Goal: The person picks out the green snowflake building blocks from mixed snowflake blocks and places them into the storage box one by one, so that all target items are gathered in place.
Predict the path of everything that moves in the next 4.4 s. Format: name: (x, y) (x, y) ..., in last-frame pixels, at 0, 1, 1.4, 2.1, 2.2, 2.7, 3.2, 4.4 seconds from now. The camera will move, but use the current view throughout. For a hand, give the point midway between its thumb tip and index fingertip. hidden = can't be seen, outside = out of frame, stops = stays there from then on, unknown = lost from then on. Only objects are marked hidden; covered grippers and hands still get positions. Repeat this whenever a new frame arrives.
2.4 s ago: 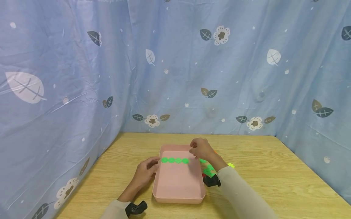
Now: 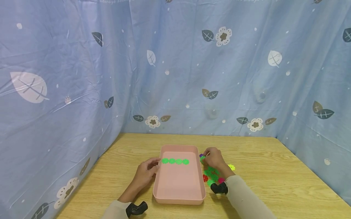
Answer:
green snowflake block: (202, 159) (199, 150) (195, 155) (192, 157) (192, 157) (192, 159) (192, 162) (193, 162)
right hand: (205, 160) (202, 149) (197, 154) (196, 155) (195, 155) (196, 158) (194, 163) (205, 155)

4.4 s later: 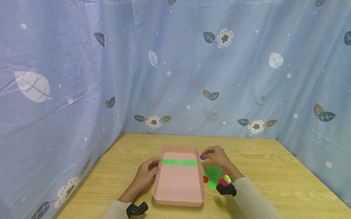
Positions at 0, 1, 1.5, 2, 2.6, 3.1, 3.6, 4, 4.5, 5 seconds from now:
green snowflake block: (212, 170) (212, 170) (211, 167) (211, 159) (201, 150) (182, 148) (170, 155) (167, 161) (164, 167) (164, 167)
right hand: (205, 156) (213, 168) (213, 169) (213, 159) (203, 150) (183, 148) (171, 155) (168, 161) (167, 165) (167, 167)

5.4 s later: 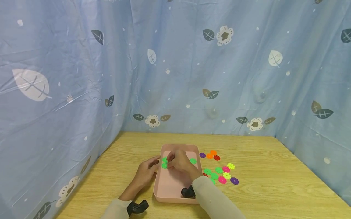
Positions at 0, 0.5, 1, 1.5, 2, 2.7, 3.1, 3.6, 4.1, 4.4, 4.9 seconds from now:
green snowflake block: (208, 172) (208, 172) (208, 172) (208, 172) (208, 172) (208, 172) (208, 171) (208, 161) (195, 151) (187, 152) (177, 158)
right hand: (168, 165) (171, 160) (183, 152) (204, 156) (209, 171) (210, 174) (211, 172) (210, 160) (196, 150) (188, 151) (177, 156)

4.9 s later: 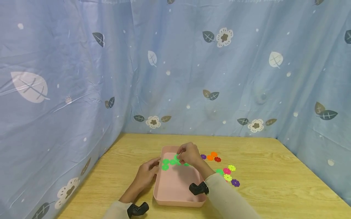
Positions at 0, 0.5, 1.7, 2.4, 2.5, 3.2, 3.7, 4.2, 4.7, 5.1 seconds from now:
green snowflake block: (177, 159) (174, 165) (172, 168) stops
right hand: (178, 157) (176, 165) (175, 169) (178, 159) (179, 158) (193, 157) (204, 157) (215, 161) (219, 171) (221, 175)

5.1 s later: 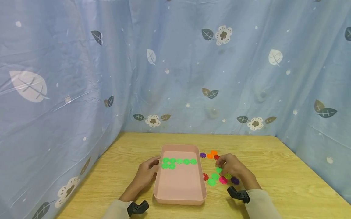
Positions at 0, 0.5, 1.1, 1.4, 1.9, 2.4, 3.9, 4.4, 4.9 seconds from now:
green snowflake block: (219, 170) (220, 169) (219, 157) (217, 149) (200, 143) (182, 152) (178, 166) stops
right hand: (221, 173) (221, 174) (219, 158) (217, 151) (200, 144) (182, 151) (182, 167) stops

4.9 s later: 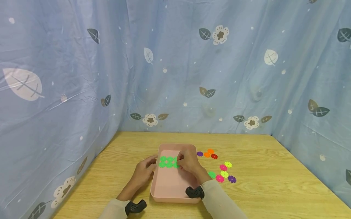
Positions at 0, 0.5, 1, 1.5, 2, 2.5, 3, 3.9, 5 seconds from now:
green snowflake block: (212, 175) (212, 175) (212, 175) (212, 175) (212, 175) (211, 175) (211, 174) (207, 158) (184, 161)
right hand: (178, 164) (181, 158) (193, 156) (207, 157) (214, 166) (213, 175) (215, 177) (207, 159) (189, 160)

